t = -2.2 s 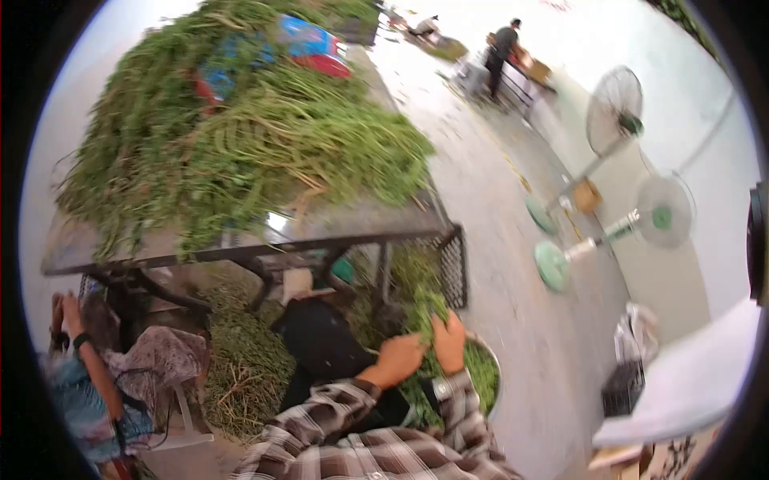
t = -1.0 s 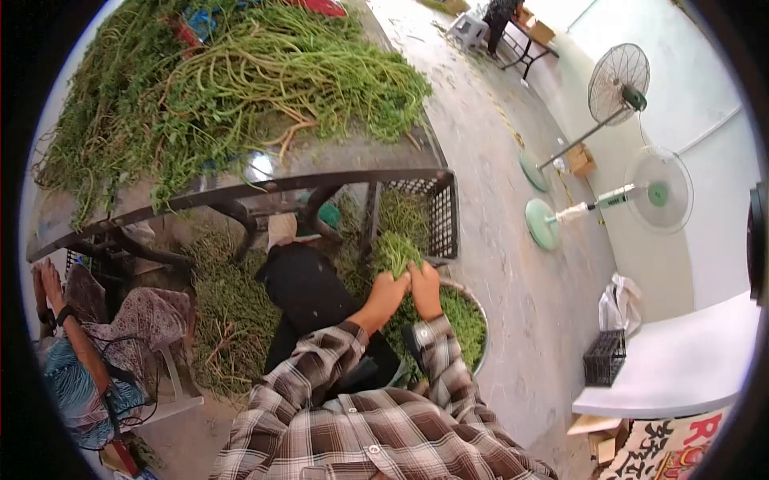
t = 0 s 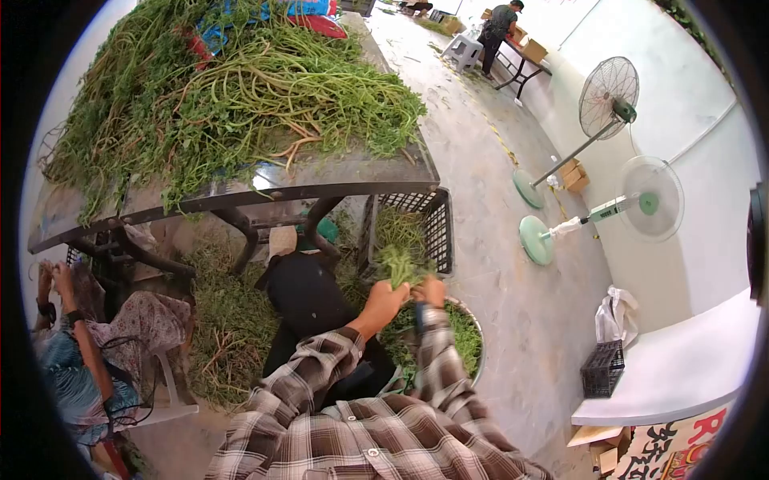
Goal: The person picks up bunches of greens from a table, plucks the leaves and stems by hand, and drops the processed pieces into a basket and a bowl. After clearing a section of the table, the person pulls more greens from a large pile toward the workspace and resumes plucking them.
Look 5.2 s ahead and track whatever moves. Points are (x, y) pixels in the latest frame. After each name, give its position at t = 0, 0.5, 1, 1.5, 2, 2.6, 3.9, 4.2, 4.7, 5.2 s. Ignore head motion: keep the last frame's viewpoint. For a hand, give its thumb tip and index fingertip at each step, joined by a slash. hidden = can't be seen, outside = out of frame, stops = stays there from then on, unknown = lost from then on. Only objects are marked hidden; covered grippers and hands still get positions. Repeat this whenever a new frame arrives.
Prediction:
bunch of green stems: (398, 269) (406, 263) (413, 264) (412, 266) (413, 267) (410, 281) (423, 278) (427, 278) (431, 273) (429, 284)
left hand: (405, 284)/(400, 298) (410, 284)/(406, 298) (414, 294)/(405, 298) (416, 295)/(412, 296) (410, 282)/(408, 294) (407, 291)/(402, 303) (420, 297)/(416, 310) (424, 304)/(421, 312) (427, 311)/(417, 319) (428, 300)/(424, 309)
right hand: (419, 281)/(422, 285) (473, 352)/(475, 355) (429, 268)/(431, 283) (425, 265)/(434, 275) (421, 268)/(426, 280) (448, 294)/(447, 297) (441, 277)/(420, 266) (444, 277)/(421, 258) (444, 282)/(417, 257) (431, 269)/(427, 264)

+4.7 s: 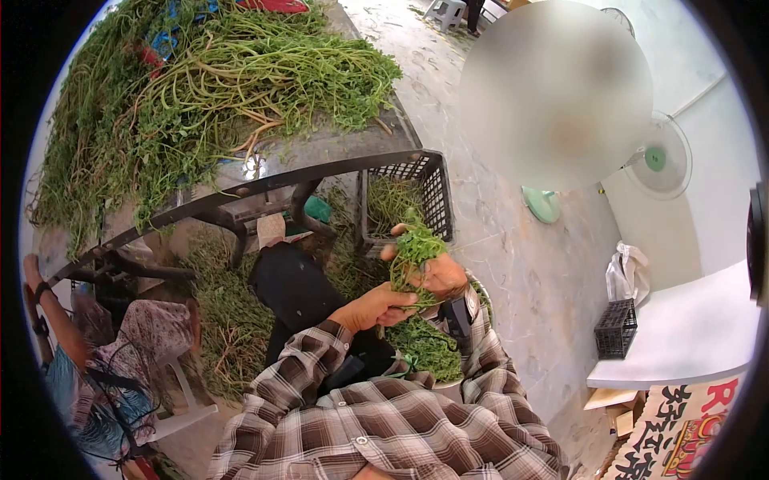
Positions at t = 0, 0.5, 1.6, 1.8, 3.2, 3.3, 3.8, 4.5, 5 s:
bunch of green stems: (416, 256) (419, 263) (412, 265) (414, 270) (380, 276) (378, 298) (380, 289) (393, 267) (417, 259)
left hand: (416, 297)/(406, 306) (418, 282)/(416, 292) (407, 284)/(400, 288) (405, 283)/(399, 290) (383, 270)/(385, 273) (375, 260)/(382, 269) (367, 251)/(381, 257) (361, 245)/(384, 252) (388, 262)/(399, 273)
right hand: (429, 267)/(398, 239) (420, 246)/(417, 241) (405, 267)/(410, 265) (406, 264)/(407, 264) (455, 280)/(454, 278) (470, 285)/(470, 294) (457, 294)/(458, 287) (408, 282)/(400, 278) (428, 273)/(420, 275)

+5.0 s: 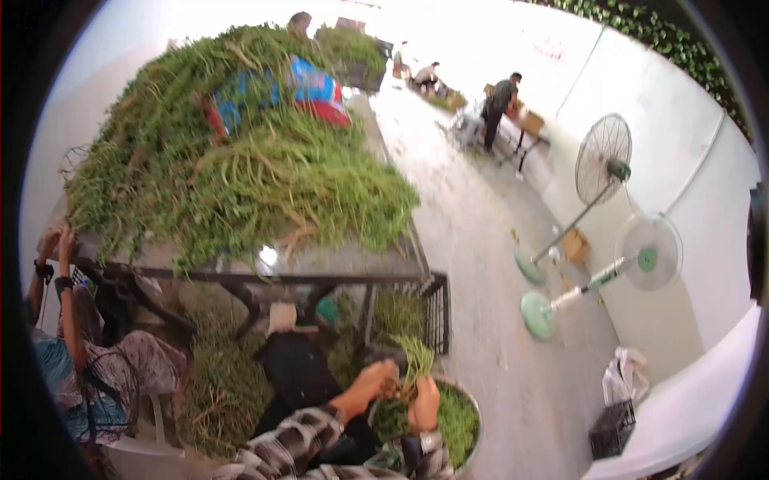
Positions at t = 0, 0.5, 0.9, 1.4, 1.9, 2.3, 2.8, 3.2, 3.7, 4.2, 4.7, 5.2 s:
bunch of green stems: (415, 364) (401, 371) (423, 382) (409, 370) (401, 367) (395, 367) (399, 363) (414, 368) (408, 370) (452, 387) (424, 370) (409, 373)
left hand: (388, 363)/(397, 374) (395, 384)/(388, 392) (382, 368)/(379, 377) (399, 382)/(404, 380) (400, 382)/(401, 386) (398, 378)/(395, 391) (387, 367)/(385, 374) (406, 379)/(406, 380) (396, 375)/(393, 380) (375, 349)/(378, 358) (403, 385)/(402, 384) (395, 373)/(393, 379)
right hand: (423, 376)/(416, 378) (408, 382)/(408, 392) (428, 391)/(426, 399) (412, 378)/(405, 380) (411, 377)/(399, 382) (409, 375)/(394, 382) (412, 372)/(403, 378) (424, 376)/(417, 380) (417, 379)/(410, 380) (458, 395)/(452, 397) (433, 382)/(427, 384) (413, 386)/(412, 382)

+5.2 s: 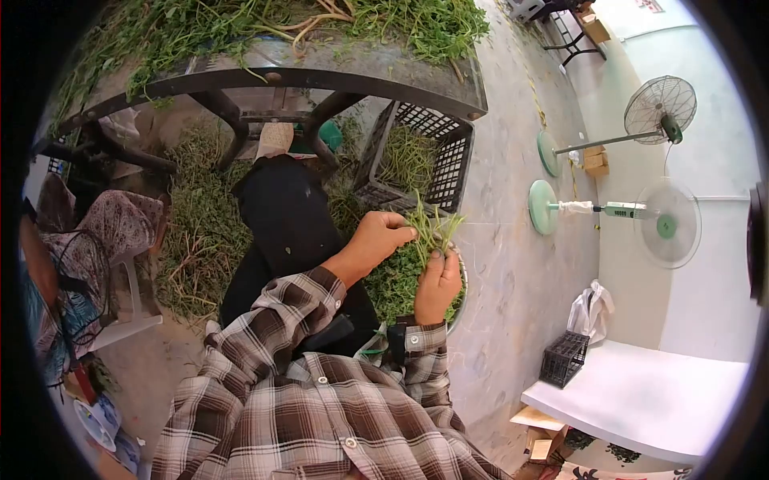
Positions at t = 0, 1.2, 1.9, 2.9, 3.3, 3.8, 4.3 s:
bunch of green stems: (434, 234) (429, 235) (421, 229) (451, 235) (409, 225) (403, 233) (429, 267)
left hand: (418, 230)/(413, 237) (413, 231)/(409, 239) (408, 218)/(408, 226) (403, 207)/(397, 223) (414, 221)/(416, 236) (392, 202)/(396, 222) (367, 171)/(380, 193)
right hand: (436, 252)/(433, 246) (431, 256)/(431, 251) (420, 252)/(421, 250) (452, 253)/(445, 254) (415, 250)/(408, 251) (407, 255)/(405, 257) (434, 286)/(429, 288)

